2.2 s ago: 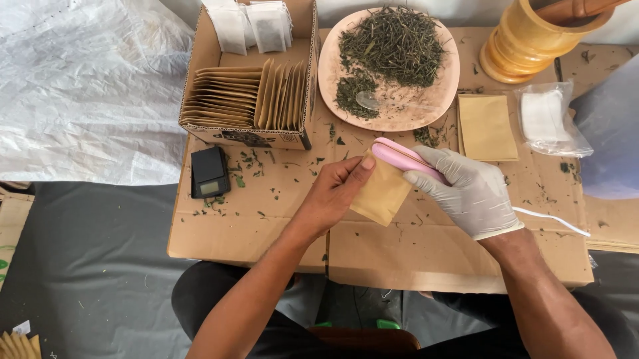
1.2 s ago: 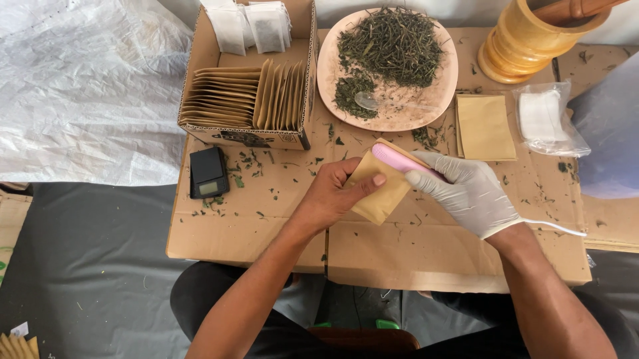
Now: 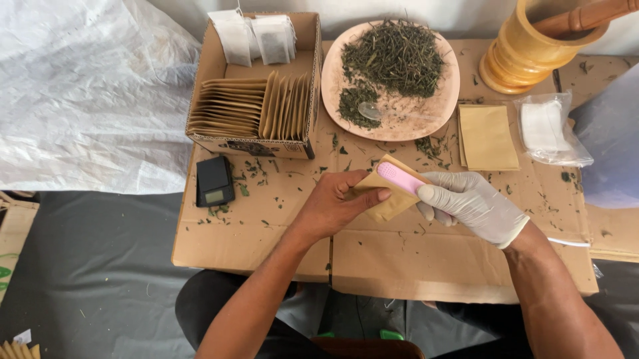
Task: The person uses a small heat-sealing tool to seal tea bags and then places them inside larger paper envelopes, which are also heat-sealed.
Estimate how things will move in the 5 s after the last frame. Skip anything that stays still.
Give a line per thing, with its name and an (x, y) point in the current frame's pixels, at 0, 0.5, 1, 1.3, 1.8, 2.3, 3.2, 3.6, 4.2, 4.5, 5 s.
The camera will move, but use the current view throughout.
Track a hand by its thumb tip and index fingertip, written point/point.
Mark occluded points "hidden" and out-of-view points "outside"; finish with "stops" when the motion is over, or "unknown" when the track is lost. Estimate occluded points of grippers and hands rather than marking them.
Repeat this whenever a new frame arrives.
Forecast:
pink heat-sealing iron: (410, 184) (409, 183) (409, 182) (410, 180) (411, 177) (411, 176) (408, 173) (407, 173) (422, 177) (418, 185) (419, 184)
brown paper envelope: (390, 192) (391, 193) (391, 191) (390, 192) (388, 194) (388, 195) (386, 197) (385, 196) (283, 126) (255, 80) (269, 82)
left hand: (386, 193)/(394, 184) (386, 193)/(392, 188) (387, 191)/(393, 181) (387, 190)/(389, 192) (372, 173)/(368, 201) (373, 176)/(367, 201) (371, 171)/(373, 196) (368, 171)/(375, 192) (263, 111)/(263, 90) (241, 60)/(238, 34) (257, 61)/(257, 43)
right hand: (419, 191)/(410, 201) (420, 192)/(401, 189) (420, 190)/(409, 197) (421, 189)/(407, 190) (416, 185)/(409, 170) (418, 185)/(411, 169) (406, 182)/(412, 160) (403, 186)/(407, 160) (426, 191)/(415, 155) (415, 198)/(414, 172) (415, 197)/(414, 169)

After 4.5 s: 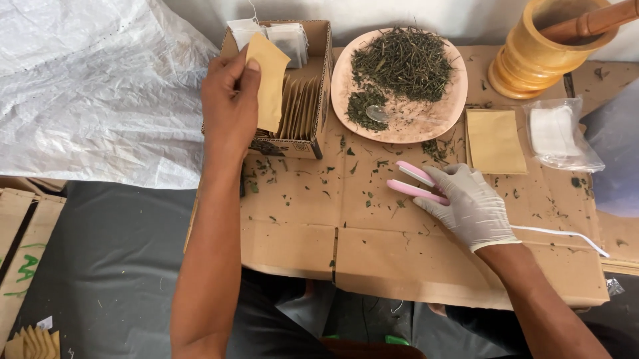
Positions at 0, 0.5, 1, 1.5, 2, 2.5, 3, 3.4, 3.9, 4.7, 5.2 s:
brown paper envelope: (266, 82) (280, 84) (285, 88) (284, 90) (292, 86) hidden hidden hidden hidden hidden hidden
left hand: (253, 62)/(251, 39) (269, 64)/(270, 47) (274, 71)/(270, 52) (275, 77)/(273, 53) (288, 90)/(283, 61) (313, 90)/(286, 50) (330, 101)/(287, 59) (301, 79)/(270, 43) (273, 92)/(281, 64) (244, 55)/(249, 49) (260, 62)/(267, 63)
right hand: (419, 200)/(419, 174) (420, 199)/(419, 171) (418, 196)/(424, 180) (417, 193)/(425, 184) (417, 198)/(423, 176) (416, 198)/(424, 173) (416, 194)/(420, 171) (416, 193)/(424, 172) (416, 195)/(426, 162) (453, 196)/(453, 158) (461, 190)/(458, 163)

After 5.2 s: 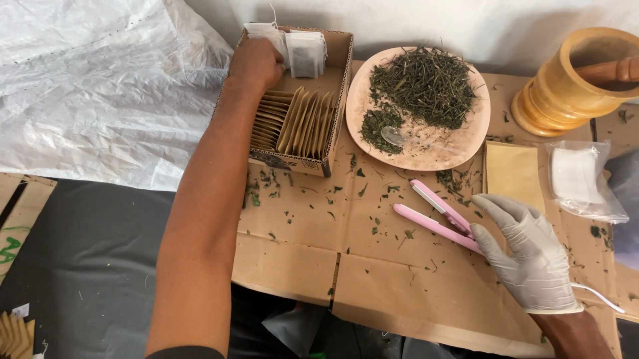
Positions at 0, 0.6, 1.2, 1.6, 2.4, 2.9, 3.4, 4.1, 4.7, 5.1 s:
pink heat-sealing iron: (439, 217) (439, 217) (439, 217) (439, 217) (439, 217) (439, 217) (439, 217) (440, 210) (483, 220) (453, 225)
white tea bag: (268, 46) (263, 48) (258, 38) (334, 113) (440, 222) (430, 225) (404, 212) (379, 192) (388, 198) (406, 217)
left hand: (275, 67)/(282, 68) (270, 64)/(265, 66) (276, 34)/(267, 48) (325, 121)/(330, 99) (369, 186)/(366, 206) (420, 237)/(423, 195) (395, 215)/(394, 163) (372, 192)/(370, 145) (376, 201)/(379, 157) (394, 221)/(399, 178)
right hand: (477, 229)/(477, 200) (474, 228)/(473, 200) (477, 226)/(476, 199) (481, 213)/(469, 185) (457, 193)/(455, 193) (439, 198)/(437, 196) (439, 203)/(445, 182) (431, 228)/(449, 199) (479, 238)/(465, 213) (452, 243)/(443, 202)

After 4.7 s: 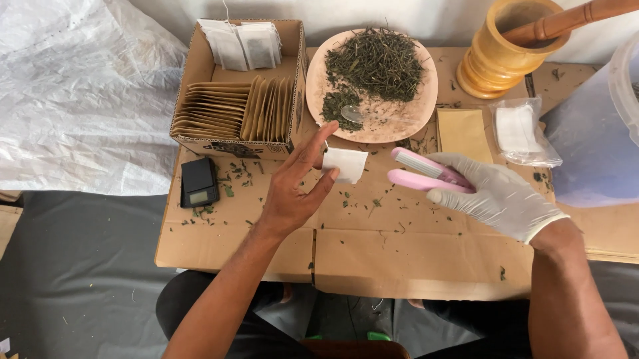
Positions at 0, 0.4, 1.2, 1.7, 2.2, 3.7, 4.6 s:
pink heat-sealing iron: (431, 175) (409, 184) (391, 188) (389, 189) (389, 189) (383, 184) (377, 172)
white tea bag: (344, 166) (363, 180) (373, 192) (372, 194) (372, 194) (363, 188) (356, 177)
left hand: (335, 171)/(331, 128) (355, 187)/(351, 145) (366, 195)/(367, 156) (366, 197)/(368, 157) (366, 198)/(370, 157) (361, 197)/(365, 170) (356, 183)/(341, 127)
right hand: (430, 191)/(419, 173) (409, 200)/(400, 167) (393, 202)/(386, 179) (392, 201)/(382, 181) (392, 202)/(384, 181) (388, 196)/(384, 168) (382, 185)/(382, 160)

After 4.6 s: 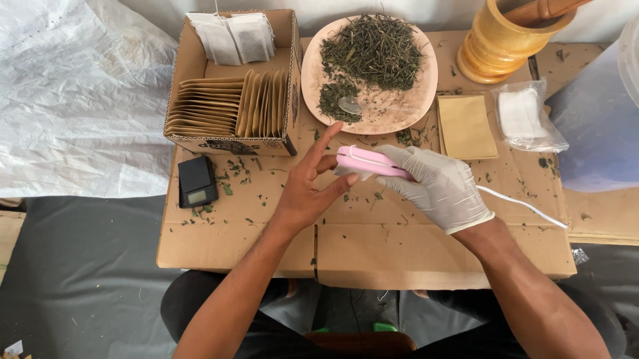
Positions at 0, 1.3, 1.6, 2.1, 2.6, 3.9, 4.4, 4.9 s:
pink heat-sealing iron: (376, 165) (374, 159) (383, 150) (387, 148) (385, 152) stops
white tea bag: (354, 171) (351, 168) (361, 161) (362, 157) (361, 160) stops
left hand: (355, 177)/(338, 120) (356, 174)/(352, 169) (344, 157)/(358, 156) (353, 169)/(357, 156) (348, 164)/(355, 159) (344, 164)/(353, 159) (343, 165)/(354, 165) (349, 168)/(354, 161)
right hand: (382, 178)/(381, 152) (378, 172)/(370, 155) (390, 164)/(380, 150) (394, 161)/(383, 147) (391, 163)/(380, 151) (385, 168)/(377, 158) stops

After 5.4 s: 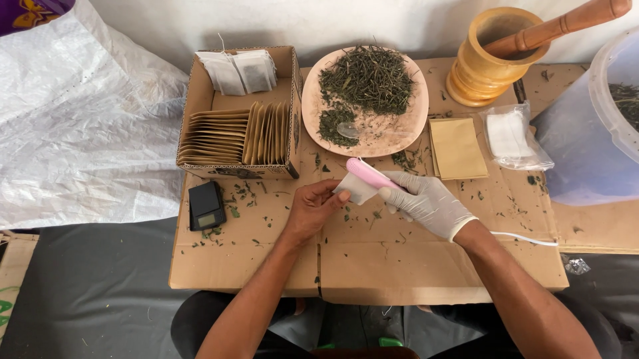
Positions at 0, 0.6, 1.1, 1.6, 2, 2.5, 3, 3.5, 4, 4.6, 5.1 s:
pink heat-sealing iron: (377, 178) (374, 183) (373, 185) (372, 185) (372, 183) (372, 184) (372, 183) (371, 183) (370, 183) (367, 185) (365, 184)
left hand: (351, 192)/(352, 183) (353, 194)/(354, 188) (354, 195)/(353, 194) (351, 195)/(350, 196) (352, 195)/(353, 190) (353, 194)/(354, 189) (356, 199)/(355, 193) (356, 199)/(356, 196) (354, 198)/(355, 197) (353, 195)/(354, 196) (350, 191)/(355, 189)
right hand: (378, 191)/(377, 175) (365, 197)/(370, 176) (364, 200)/(370, 177) (362, 200)/(369, 178) (364, 198)/(372, 175) (366, 199)/(373, 174) (370, 199)/(376, 172) (372, 198)/(379, 172) (371, 199)/(375, 172) stops

